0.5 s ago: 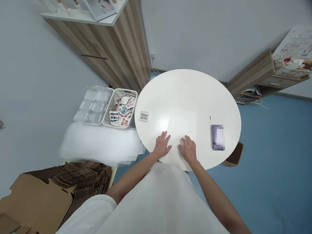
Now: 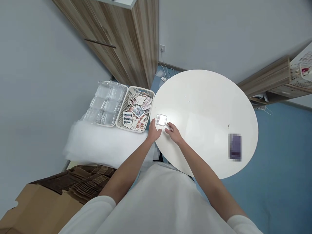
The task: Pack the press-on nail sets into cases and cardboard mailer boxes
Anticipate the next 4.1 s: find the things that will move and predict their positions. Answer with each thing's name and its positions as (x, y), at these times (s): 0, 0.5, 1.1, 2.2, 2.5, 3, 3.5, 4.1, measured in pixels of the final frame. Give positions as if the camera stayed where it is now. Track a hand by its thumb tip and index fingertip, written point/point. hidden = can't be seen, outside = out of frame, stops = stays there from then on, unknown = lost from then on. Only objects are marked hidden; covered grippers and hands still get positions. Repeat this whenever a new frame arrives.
small clear case of press-on nails: (161, 120) (167, 121) (199, 146) (199, 153) (197, 151) stops
left hand: (160, 130)/(155, 119) (166, 132)/(163, 122) (194, 156)/(195, 145) (194, 162)/(195, 154) (189, 162)/(191, 155) (190, 161)/(193, 151) (191, 155)/(196, 147) (187, 155)/(191, 153)
right hand: (166, 129)/(167, 123) (168, 131)/(170, 124) (205, 159)/(202, 148) (203, 164)/(202, 154) (200, 159)/(197, 152) (200, 158)/(197, 151) (198, 159)/(197, 151) (197, 161)/(197, 151)

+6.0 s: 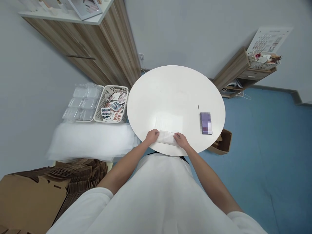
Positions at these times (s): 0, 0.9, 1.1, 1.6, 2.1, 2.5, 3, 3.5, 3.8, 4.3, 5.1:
left hand: (158, 134)/(159, 136) (161, 138)/(166, 135) (164, 142)/(168, 136) (165, 145)/(169, 138) (167, 149)/(172, 139) (168, 152)/(172, 138) (163, 149)/(169, 138) (158, 141)/(151, 134) (158, 137)/(154, 134) (168, 140)/(167, 141) (167, 143)/(169, 135)
right hand: (175, 136)/(173, 136) (173, 141)/(171, 138) (171, 144)/(170, 138) (176, 143)/(180, 137) (178, 138)/(184, 136) (173, 135)/(173, 137) (172, 139)/(173, 134) (170, 141)/(171, 135) (170, 141)/(170, 135) (169, 141)/(169, 136) (171, 142)/(168, 137)

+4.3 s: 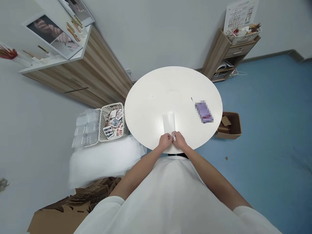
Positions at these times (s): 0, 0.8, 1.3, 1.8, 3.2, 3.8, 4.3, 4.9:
white foam wrapping sheet: (169, 125) (169, 125) (170, 131) (170, 133) (170, 131) (151, 126) (133, 117) (133, 117)
left hand: (171, 138)/(171, 140) (171, 142)/(171, 134) (168, 147)/(171, 138) (168, 141)/(167, 138) (165, 138)/(163, 136) (151, 136)/(146, 130) (135, 128)/(130, 121) (135, 129)/(130, 121)
right hand: (173, 140)/(172, 134) (174, 140)/(171, 137) (175, 147)/(171, 141) (175, 141)/(174, 140) (177, 138)/(177, 133) (154, 133)/(155, 126) (133, 122)/(136, 116) (134, 123)/(136, 116)

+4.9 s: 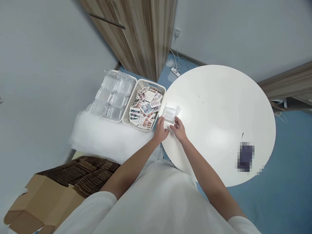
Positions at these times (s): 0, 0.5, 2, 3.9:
brown cardboard mailer box: (48, 203) (48, 203) (48, 203) (66, 218)
left hand: (166, 129)/(165, 117) (167, 135)/(166, 124) (86, 231)/(80, 220) outside
right hand: (171, 126)/(176, 116) (179, 140)/(181, 132) (107, 206)/(103, 192) (91, 216)/(92, 191)

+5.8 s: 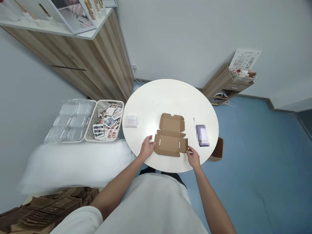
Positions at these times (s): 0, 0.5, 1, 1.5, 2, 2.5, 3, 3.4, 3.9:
brown cardboard mailer box: (171, 136) (172, 134) (172, 132) (172, 134) (171, 137) (169, 137) (167, 139) (166, 139) (165, 141)
left hand: (154, 143)/(152, 136) (163, 157)/(165, 146) (164, 150)/(164, 136) (167, 149)/(169, 133) (165, 151)/(169, 136) (152, 152)/(147, 142) (151, 147)/(151, 145) (157, 146)/(153, 143) (152, 150)/(153, 147)
right hand: (187, 151)/(188, 146) (186, 130)/(187, 127) (184, 127)/(181, 128) (185, 131)/(183, 133) (176, 155)/(175, 137) (177, 153)/(174, 138) (174, 153)/(171, 139) (170, 156)/(169, 139) (170, 160)/(168, 141)

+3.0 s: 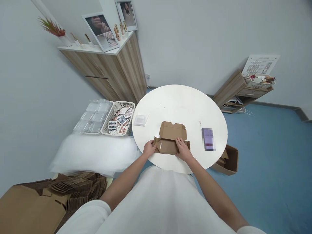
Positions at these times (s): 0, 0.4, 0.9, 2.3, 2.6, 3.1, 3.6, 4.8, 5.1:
brown cardboard mailer box: (171, 138) (170, 138) (169, 141) (170, 140) (171, 142) (173, 142) (177, 140) (183, 134) (183, 135)
left hand: (156, 145)/(156, 143) (161, 145)/(158, 141) (157, 149)/(158, 146) (163, 159)/(162, 138) (164, 161)/(163, 140) (167, 162)/(165, 140) (173, 160)/(165, 141) (179, 153)/(171, 138) (179, 153)/(171, 138)
right hand: (178, 154)/(175, 140) (174, 157)/(173, 139) (173, 161)/(172, 141) (184, 148)/(182, 147) (181, 151)/(182, 150) (182, 152)/(184, 151) (185, 153)/(187, 148) (189, 152)/(193, 142) (189, 153)/(193, 143)

